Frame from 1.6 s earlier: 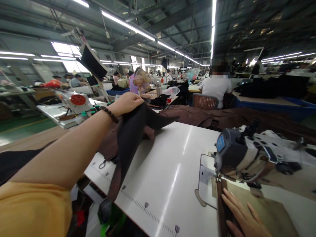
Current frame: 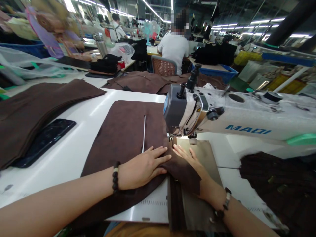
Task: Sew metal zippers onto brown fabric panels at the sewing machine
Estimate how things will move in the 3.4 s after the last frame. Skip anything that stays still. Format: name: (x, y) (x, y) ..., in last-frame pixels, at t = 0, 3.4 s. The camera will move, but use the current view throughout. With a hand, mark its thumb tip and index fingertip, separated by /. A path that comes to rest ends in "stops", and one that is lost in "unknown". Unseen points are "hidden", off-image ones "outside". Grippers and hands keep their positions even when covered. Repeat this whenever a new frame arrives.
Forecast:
brown fabric panel with pocket slit: (138, 148) (164, 177)
left hand: (164, 171)/(171, 157) (167, 161)/(170, 151)

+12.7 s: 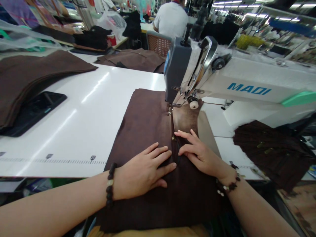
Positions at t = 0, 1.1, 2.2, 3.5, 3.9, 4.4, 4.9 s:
brown fabric panel with pocket slit: (165, 158) (166, 154) (166, 155) (167, 145) (166, 139) (161, 131) (160, 126)
metal zipper with tan pocket lining: (174, 138) (175, 134) (175, 135) (175, 126) (174, 120) (172, 116) (172, 115)
left hand: (168, 184)/(177, 166) (168, 185)/(177, 166) (168, 185)/(177, 166) (170, 166)/(176, 151) (170, 152)/(176, 140) (168, 140)/(174, 132) (167, 133)/(173, 127)
right hand: (188, 152)/(180, 157) (178, 153)/(171, 140) (179, 151)/(174, 140) (179, 140)/(174, 130) (178, 131)/(173, 122) (176, 122)/(172, 114) (176, 117)/(173, 114)

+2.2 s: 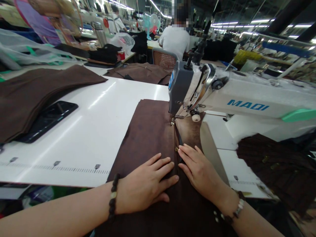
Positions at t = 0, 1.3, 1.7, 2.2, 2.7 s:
brown fabric panel with pocket slit: (169, 166) (170, 156) (169, 150) (164, 141) (163, 136)
metal zipper with tan pocket lining: (178, 146) (178, 137) (177, 130) (175, 126) (175, 125)
left hand: (171, 199)/(179, 178) (173, 178)/(179, 162) (173, 163)/(179, 151) (171, 151)/(177, 142) (170, 143)/(176, 137)
right hand: (182, 163)/(176, 151) (182, 151)/(177, 140) (180, 141)/(176, 132) (179, 133)/(175, 124) (179, 128)/(176, 124)

